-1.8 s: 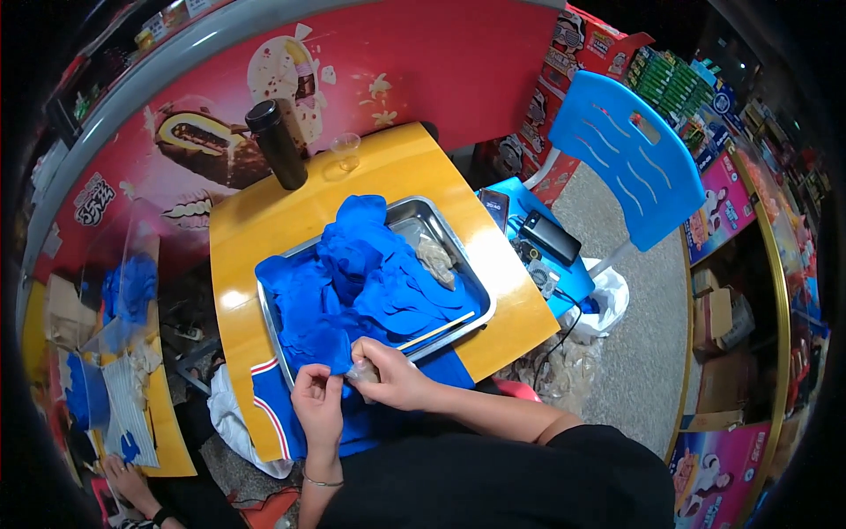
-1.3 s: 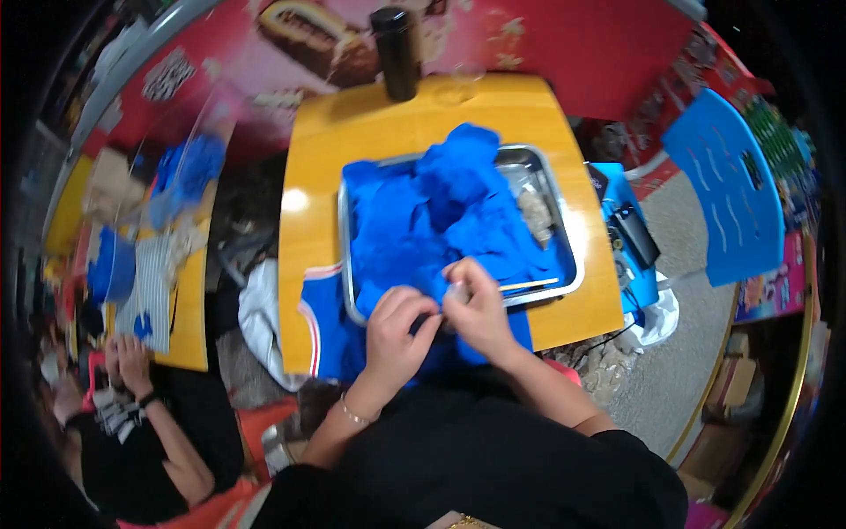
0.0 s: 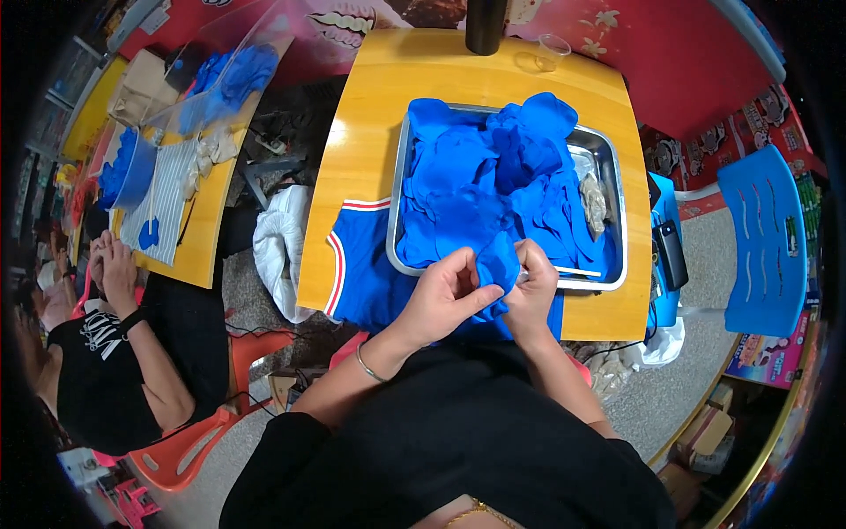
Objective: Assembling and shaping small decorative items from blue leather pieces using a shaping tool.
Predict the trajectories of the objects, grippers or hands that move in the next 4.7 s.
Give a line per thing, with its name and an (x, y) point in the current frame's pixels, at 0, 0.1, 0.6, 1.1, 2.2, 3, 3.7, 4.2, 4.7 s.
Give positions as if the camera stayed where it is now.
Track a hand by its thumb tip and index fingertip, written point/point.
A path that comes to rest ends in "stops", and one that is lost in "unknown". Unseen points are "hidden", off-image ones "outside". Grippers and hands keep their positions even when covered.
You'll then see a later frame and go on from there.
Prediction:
blue leather piece: (497, 266) (496, 265) (475, 272) (452, 286) (460, 316) (456, 313) (468, 316) stops
small grey-beige wad: (521, 271) (521, 271) (510, 278) (486, 298) (487, 301) (487, 308) (489, 307) (502, 295) (498, 301)
left hand: (503, 289)/(482, 279) (501, 289)/(490, 258) (495, 269)/(492, 261) (460, 264)/(476, 254) (484, 336)/(470, 297) (460, 315)/(463, 303) stops
right hand: (494, 260)/(521, 269) (493, 260)/(519, 269) (498, 277)/(510, 265) (497, 311)/(490, 273) (494, 299)/(500, 291) (493, 311)/(489, 282) (492, 308)/(491, 293) (500, 295)/(509, 280) (504, 298)/(507, 286)

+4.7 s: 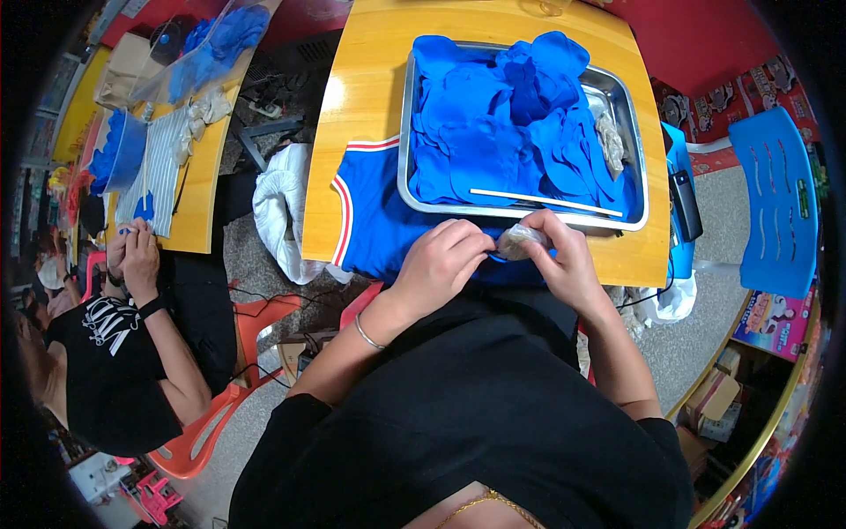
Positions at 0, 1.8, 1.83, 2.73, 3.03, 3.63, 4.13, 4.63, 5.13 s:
small grey-beige wad: (521, 241) (509, 260) (509, 260) hidden hidden hidden (511, 247) (514, 257) (502, 261)
right hand: (527, 237)/(529, 224) (526, 251)/(525, 249) (526, 251)/(525, 248) (518, 255)/(515, 249) (521, 262)/(524, 257) (518, 259)/(519, 254) (519, 264)/(513, 233) (516, 261)/(516, 245) (509, 258)/(506, 249)

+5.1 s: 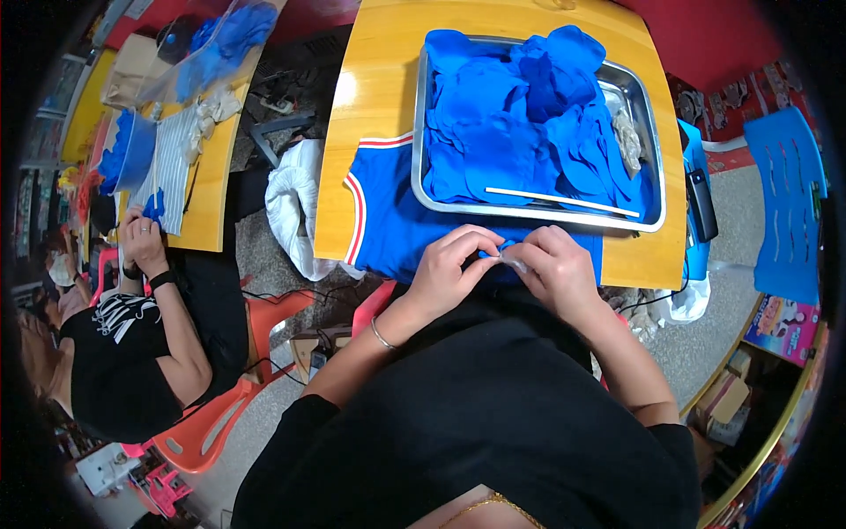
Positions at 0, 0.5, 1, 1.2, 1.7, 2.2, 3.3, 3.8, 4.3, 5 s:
blue leather piece: (502, 249) (532, 259) (532, 251) (530, 252) (547, 251) (551, 252) (571, 257) (567, 267) (550, 266) (532, 259)
small grey-beige wad: (516, 264) hidden hidden hidden hidden (559, 272) hidden hidden hidden hidden
left hand: (499, 256)/(495, 250) (530, 262)/(525, 256) (526, 256)/(521, 249) (526, 259)/(520, 252) (542, 259)/(535, 254) (542, 277)/(542, 267) (541, 267)/(534, 258) (541, 274)/(532, 267) (533, 276)/(539, 265) (518, 278)/(522, 269)
right hand: (523, 262)/(520, 252) (550, 264)/(547, 260) (542, 267)/(538, 263) (540, 269)/(538, 265) (558, 262)/(562, 260) (560, 284)/(563, 251) (560, 265)/(568, 241) (558, 273)/(565, 249) (550, 273)/(558, 249) (548, 275)/(551, 264)

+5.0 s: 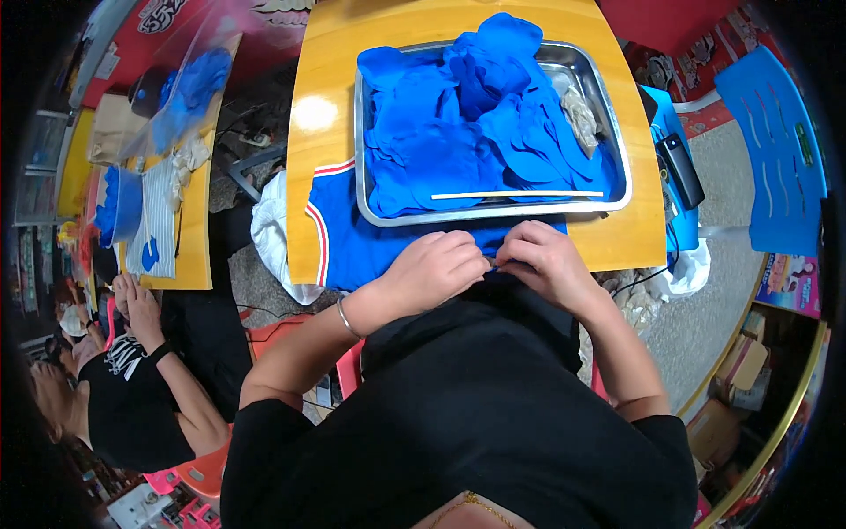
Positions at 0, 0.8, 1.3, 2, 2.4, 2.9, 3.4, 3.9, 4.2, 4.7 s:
blue leather piece: (492, 255) (496, 253) (469, 266) (471, 271) (471, 267) (485, 252) (481, 241) (474, 247) (474, 245) (464, 239)
left hand: (480, 277)/(482, 268) (483, 279)/(488, 263) (463, 271)/(461, 256) (469, 272)/(465, 260) (493, 284)/(493, 253) (484, 257)/(476, 237) (480, 246)/(473, 227) (460, 246)/(480, 213) (456, 241)/(481, 206) (472, 250)/(461, 193)
right hand: (512, 269)/(511, 258) (516, 271)/(517, 259) (507, 278)/(489, 262) (498, 291)/(486, 270) (500, 286)/(495, 270) (501, 259)/(513, 229) (499, 243)/(505, 220) (501, 254)/(486, 239) (498, 264)/(489, 248) (490, 272)/(479, 237)

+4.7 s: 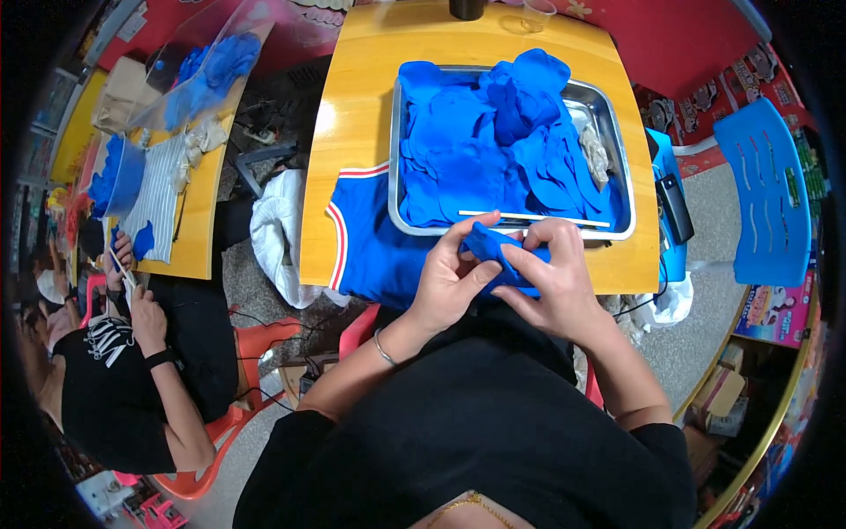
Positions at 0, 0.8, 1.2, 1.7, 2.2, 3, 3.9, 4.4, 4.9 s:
blue leather piece: (496, 253) (511, 266) (537, 253) (627, 330) (494, 233) (533, 289) (454, 181) (494, 217) (504, 239)
thin white stick: (534, 218) (534, 218) (534, 218) (534, 218) (534, 218) (534, 218) (532, 225) (541, 232) (548, 189)
left hand: (503, 263)/(496, 211) (508, 266)/(496, 254) (442, 198)/(530, 193) (449, 197)/(535, 194) (422, 197)/(497, 171) (430, 204)/(515, 193) (431, 155)/(446, 138) (489, 190)/(509, 172) (484, 206)/(505, 185)
right hand: (514, 285)/(512, 252) (517, 274)/(531, 242) (551, 253)/(562, 229) (574, 263)/(586, 247) (477, 253)/(488, 197) (532, 268)/(547, 247) (547, 230)/(549, 222) (524, 240)/(523, 196) (538, 198)/(535, 184)

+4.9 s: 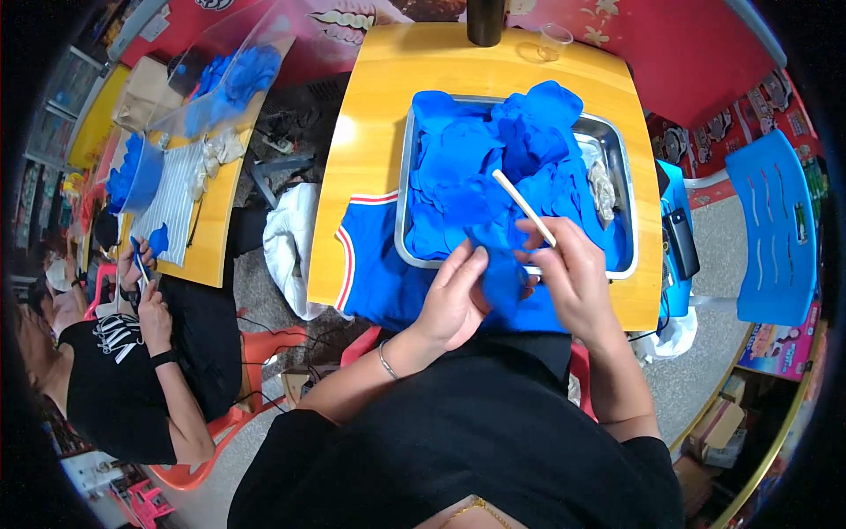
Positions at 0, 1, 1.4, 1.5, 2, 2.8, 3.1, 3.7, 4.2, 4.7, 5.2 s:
blue leather piece: (500, 278) (474, 259) (470, 250) (468, 249) (459, 239) (463, 226) (467, 222) (476, 247) (473, 248) (466, 246) (475, 247)
thin white stick: (545, 233) (533, 274) (523, 273) (522, 274) (503, 274) (501, 268) (501, 266) (527, 268) (516, 268) (533, 273) (520, 265)
left hand: (482, 245)/(504, 224) (450, 225)/(483, 205) (457, 226)/(473, 198) (457, 226)/(470, 198) (456, 219)/(460, 191) (458, 209)/(469, 188) (457, 209)/(470, 193) (463, 208)/(490, 202) (468, 218)/(483, 198) (462, 214)/(486, 204) (465, 214)/(491, 201)
right hand: (534, 241)/(532, 226) (538, 282)/(536, 258) (526, 283)/(527, 264) (524, 282)/(525, 266) (505, 275)/(504, 272) (504, 264)/(501, 263) (503, 256)/(501, 257) (523, 268)/(527, 262) (515, 266)/(522, 263) (521, 265)/(527, 259) (512, 258)/(520, 253)

